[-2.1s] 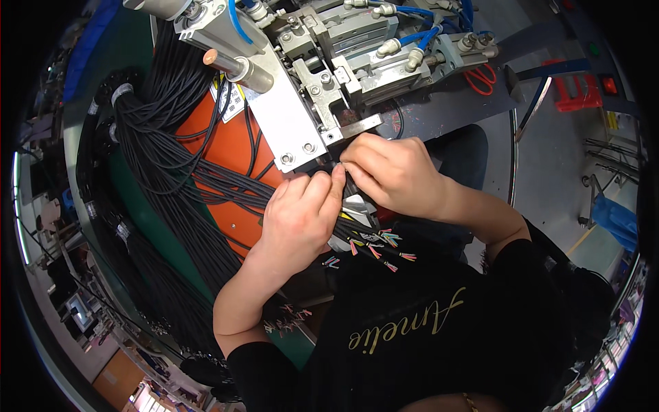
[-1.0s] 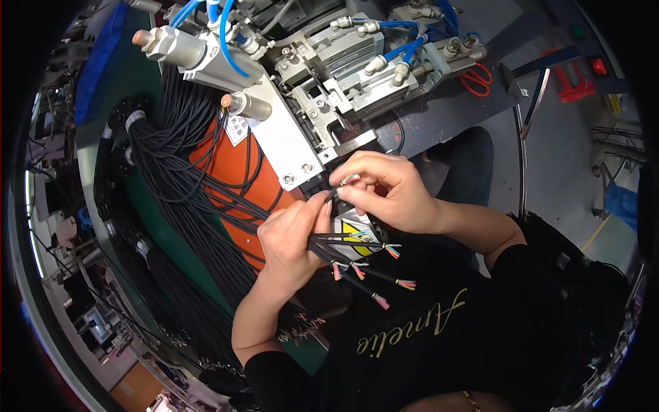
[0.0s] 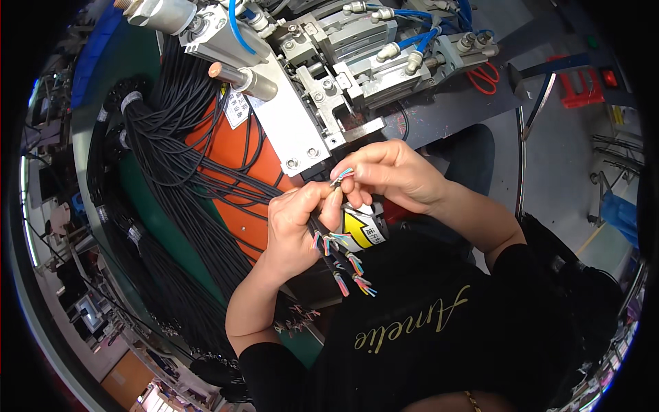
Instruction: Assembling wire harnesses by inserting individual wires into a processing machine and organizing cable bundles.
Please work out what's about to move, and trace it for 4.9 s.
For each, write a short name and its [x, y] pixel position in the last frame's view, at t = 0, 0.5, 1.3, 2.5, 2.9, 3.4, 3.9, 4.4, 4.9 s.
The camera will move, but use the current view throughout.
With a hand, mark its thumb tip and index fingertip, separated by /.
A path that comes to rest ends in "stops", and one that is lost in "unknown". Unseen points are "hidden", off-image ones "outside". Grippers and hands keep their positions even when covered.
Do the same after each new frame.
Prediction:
bunch of black cables with colored wire ends: [319, 229] [303, 227] [335, 231] [303, 223] [306, 246] [305, 240] [315, 229] stops
single black cable: [335, 184] [333, 181] [340, 175] [323, 172] hidden hidden hidden hidden hidden
left hand: [337, 200]/[333, 204] [332, 199]/[331, 208] [336, 202]/[338, 187] [301, 201]/[298, 181] [316, 211]/[312, 200] [334, 205]/[340, 197] [332, 203]/[332, 192] stops
right hand: [353, 173]/[333, 169] [348, 182]/[330, 176] [364, 171]/[366, 173] [362, 184]/[358, 177] [350, 190]/[337, 186] [345, 198]/[332, 191] unknown

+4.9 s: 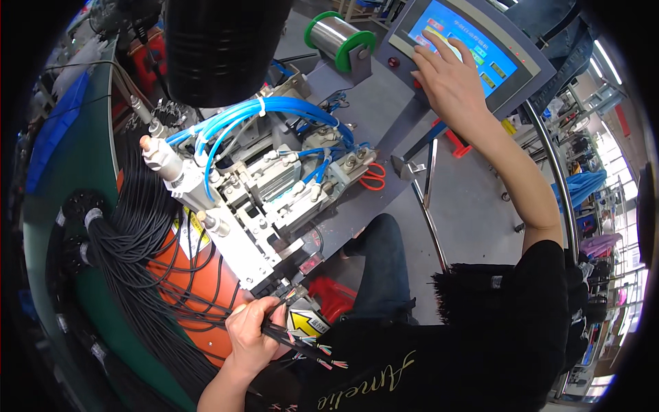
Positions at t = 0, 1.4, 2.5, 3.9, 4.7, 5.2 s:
bunch of black cables with colored wire ends: [274, 331] [281, 339] [266, 336] [298, 326] [271, 332] [270, 333]
single black cable: [283, 299] [284, 295] [280, 293] [284, 286] [269, 294] [268, 290]
left hand: [281, 310]/[275, 303] [286, 303]/[284, 298] [286, 311]/[287, 309] [285, 312]/[285, 285] [262, 320]/[265, 299] [256, 322]/[257, 303]
right hand: [420, 71]/[421, 59] [291, 292]/[279, 283] [289, 290]/[279, 291] [296, 277]/[296, 275] [289, 280]/[291, 279] [469, 80]/[467, 65]

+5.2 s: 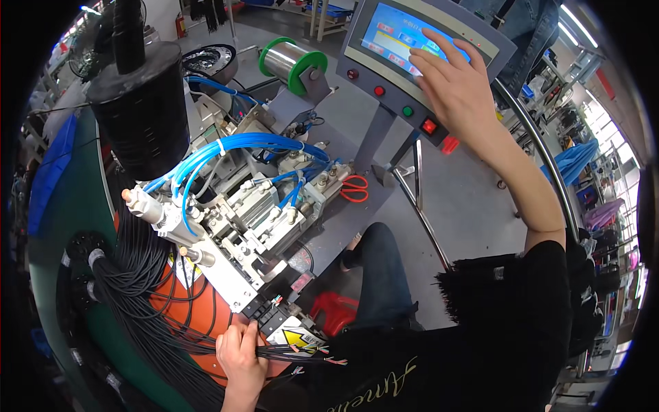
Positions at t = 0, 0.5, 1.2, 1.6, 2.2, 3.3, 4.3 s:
bunch of black cables with colored wire ends: [270, 352] [270, 353] [267, 364] [258, 356] [292, 354] [275, 352] [266, 348]
single black cable: hidden hidden [267, 328] [270, 318] [274, 321] [272, 317] [274, 315]
left hand: [257, 342]/[254, 325] [254, 341]/[251, 324] [268, 339]/[263, 332] [270, 330]/[269, 323] [277, 327]/[276, 329] [278, 331]/[276, 337] [277, 339]/[278, 331]
right hand: [424, 79]/[418, 64] [385, 112]/[379, 97] [275, 326]/[259, 320] [281, 318]/[270, 319] [282, 319]/[273, 319] [280, 314]/[272, 314] [284, 311]/[284, 311]

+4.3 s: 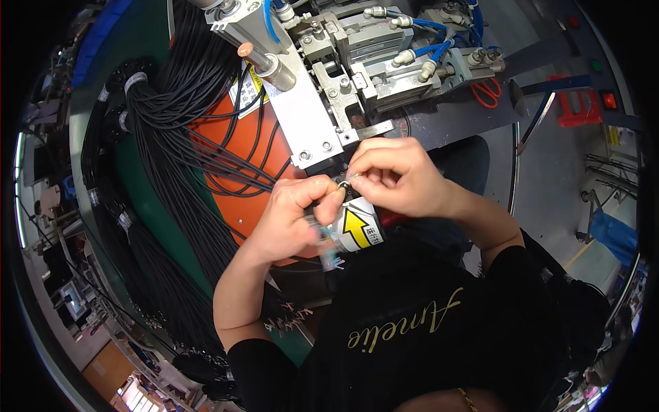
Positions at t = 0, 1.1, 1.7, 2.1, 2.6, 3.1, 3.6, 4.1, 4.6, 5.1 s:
bunch of black cables with colored wire ends: [313, 221] [344, 219] [295, 209] [304, 250] [338, 235] [332, 228] [317, 228] [336, 224] stops
single black cable: [342, 184] [346, 171] hidden hidden hidden hidden hidden hidden hidden hidden
single black cable: hidden hidden hidden [339, 189] [349, 184] [343, 182] [339, 187] [346, 175] stops
left hand: [331, 215]/[337, 207] [335, 196]/[347, 170] [290, 195]/[290, 181] [321, 210]/[321, 199] [340, 195]/[344, 189] [340, 195]/[341, 191] [339, 199]/[340, 196] [334, 201]/[337, 178] [333, 203]/[342, 171] [335, 201]/[347, 170]
right hand: [358, 184]/[358, 184] [363, 168]/[364, 167] [374, 177]/[365, 169] [357, 189]/[343, 175] [359, 185]/[340, 176] [359, 187]/[342, 169] [353, 185]/[345, 184] [366, 174]/[367, 172] [365, 172]/[365, 170] [363, 167]/[363, 161]

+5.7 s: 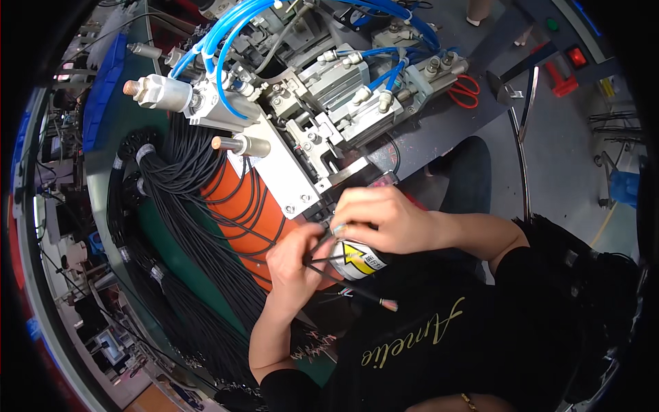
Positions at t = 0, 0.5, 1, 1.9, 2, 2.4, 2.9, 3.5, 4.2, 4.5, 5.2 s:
bunch of black cables with colored wire ends: [312, 264] [324, 257] [327, 259] [327, 260] [326, 260] [325, 259] [324, 257] [342, 265] [340, 257] [337, 257] [347, 255]
single black cable: [326, 237] [332, 215] [338, 217] [335, 220] [334, 220] [336, 219] [335, 216] [341, 226] [339, 210] stops
left hand: [314, 236]/[311, 221] [326, 223]/[324, 213] [338, 228]/[337, 219] [334, 232]/[333, 235] unknown
right hand: [349, 237]/[339, 231] [349, 221]/[336, 209] [347, 219]/[336, 209] [346, 219]/[335, 204] [346, 213]/[332, 205] [348, 217]/[333, 213] [348, 217]/[338, 213] [356, 217]/[351, 221] [357, 206]/[354, 203] [360, 204]/[359, 201] [357, 200]/[357, 199]

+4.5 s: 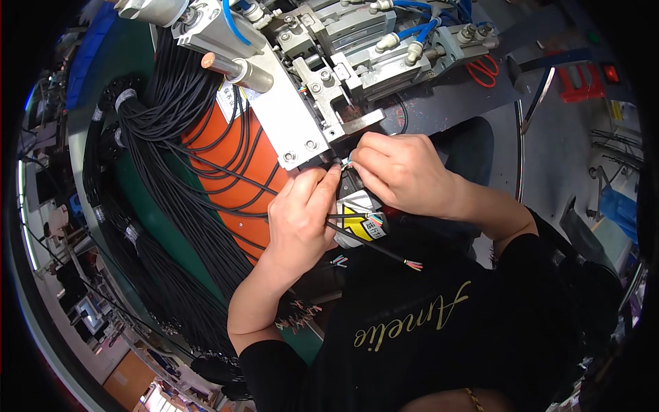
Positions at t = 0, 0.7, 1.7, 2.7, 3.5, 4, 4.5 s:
bunch of black cables with colored wire ends: [333, 221] [345, 220] [319, 244] [326, 225] [317, 217] [290, 206] [287, 206]
single black cable: hidden hidden [322, 188] [334, 180] [337, 172] stops
left hand: [331, 200]/[338, 168] [334, 196]/[346, 165] [316, 201]/[318, 189] [336, 191]/[337, 186] [336, 188]/[337, 186] [333, 186]/[339, 194] [331, 184]/[338, 195]
right hand: [365, 165]/[364, 161] [363, 160]/[363, 158] [341, 184]/[335, 179] [348, 187]/[334, 170] [354, 173]/[336, 168] stops

